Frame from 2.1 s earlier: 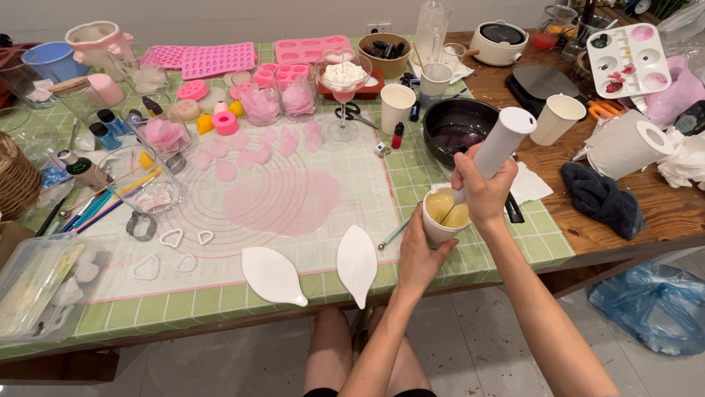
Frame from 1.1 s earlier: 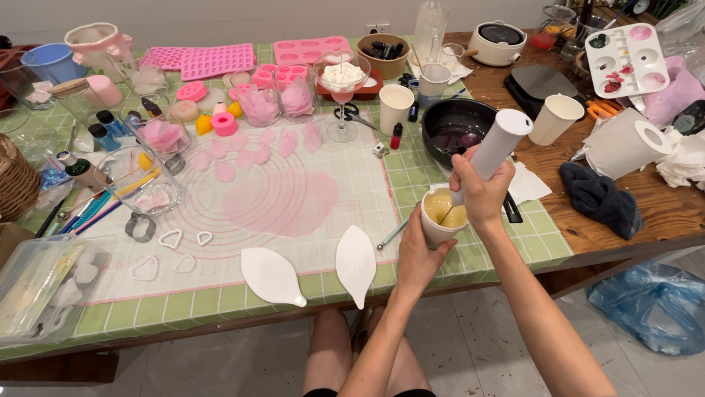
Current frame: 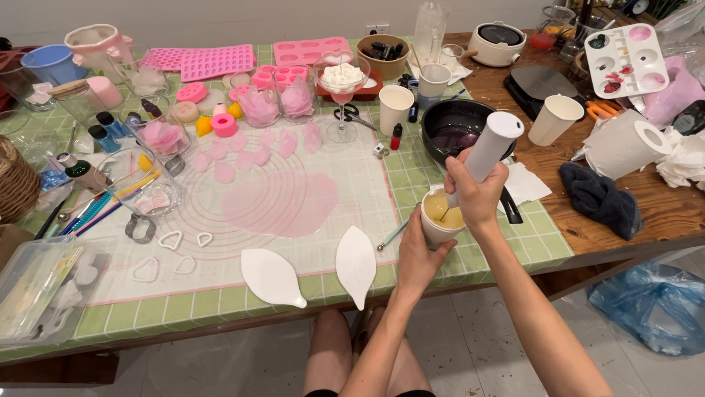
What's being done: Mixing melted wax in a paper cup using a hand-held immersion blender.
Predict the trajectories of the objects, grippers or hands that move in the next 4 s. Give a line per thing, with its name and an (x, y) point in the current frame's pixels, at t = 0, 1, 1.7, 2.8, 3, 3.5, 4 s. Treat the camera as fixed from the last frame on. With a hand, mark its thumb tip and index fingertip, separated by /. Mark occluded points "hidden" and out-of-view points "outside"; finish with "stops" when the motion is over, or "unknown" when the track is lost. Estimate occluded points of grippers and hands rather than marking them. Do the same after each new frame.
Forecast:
white hand-held blender: (486, 153) (491, 158) (485, 157) (484, 155) (497, 159) (488, 157) (468, 152)
metal spoon: hidden hidden (453, 121) (440, 125) (432, 128) (423, 139) (399, 170)
left hand: (457, 242)/(425, 203) (440, 161)/(444, 140) (426, 119)/(426, 122) (406, 121)/(408, 126) (400, 126)/(404, 131) (389, 135)/(393, 140) (362, 165)/(365, 168)
right hand: (450, 160)/(456, 167) (458, 160)/(463, 167) (456, 159)/(460, 168) (456, 157)/(461, 164) (465, 158)/(471, 167) (458, 157)/(462, 166) (442, 158)/(448, 166)

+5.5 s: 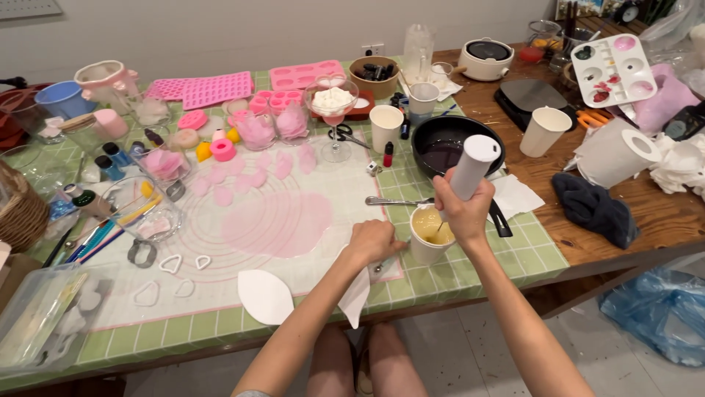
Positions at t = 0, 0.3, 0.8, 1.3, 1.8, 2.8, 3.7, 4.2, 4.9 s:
white hand-held blender: (468, 174) (474, 176) (475, 171) (477, 170) (481, 168) (485, 171) (483, 170) (479, 169) (477, 170)
teal ball-tipped modelling tool: (393, 250) (403, 236) (179, 259) (116, 299) (121, 306) stops
left hand: (405, 249)/(387, 246) (395, 244)/(390, 244) (188, 270)/(181, 275) (122, 304)/(113, 313) (311, 275)/(293, 252) (456, 260)/(426, 220) stops
right hand: (438, 178)/(443, 186) (443, 178)/(448, 187) (444, 175)/(450, 184) (444, 173)/(452, 181) (449, 172)/(455, 181) (454, 175)/(461, 183) (450, 175)/(457, 184) (445, 174)/(453, 183) (444, 175)/(451, 183)

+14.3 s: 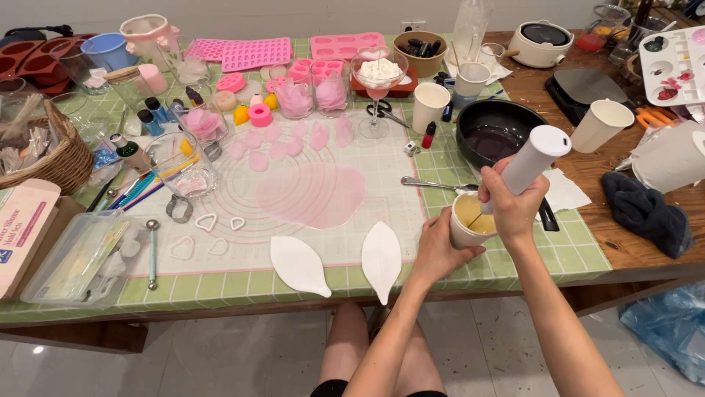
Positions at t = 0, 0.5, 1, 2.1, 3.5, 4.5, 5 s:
white hand-held blender: (523, 168) (521, 168) (523, 167) (522, 162) (499, 164) (486, 169) (480, 173)
left hand: (485, 253)/(461, 206) (484, 252)/(460, 206) (485, 252)/(460, 208) (553, 188)/(518, 114) (536, 153)/(514, 162) (523, 157)/(501, 167) (518, 161)/(497, 170)
right hand: (487, 168)/(495, 176) (485, 169)/(492, 179) (487, 169)/(493, 178) (481, 171)/(491, 171) (439, 240)/(455, 214) (439, 239)/(461, 207) (439, 240)/(463, 205)

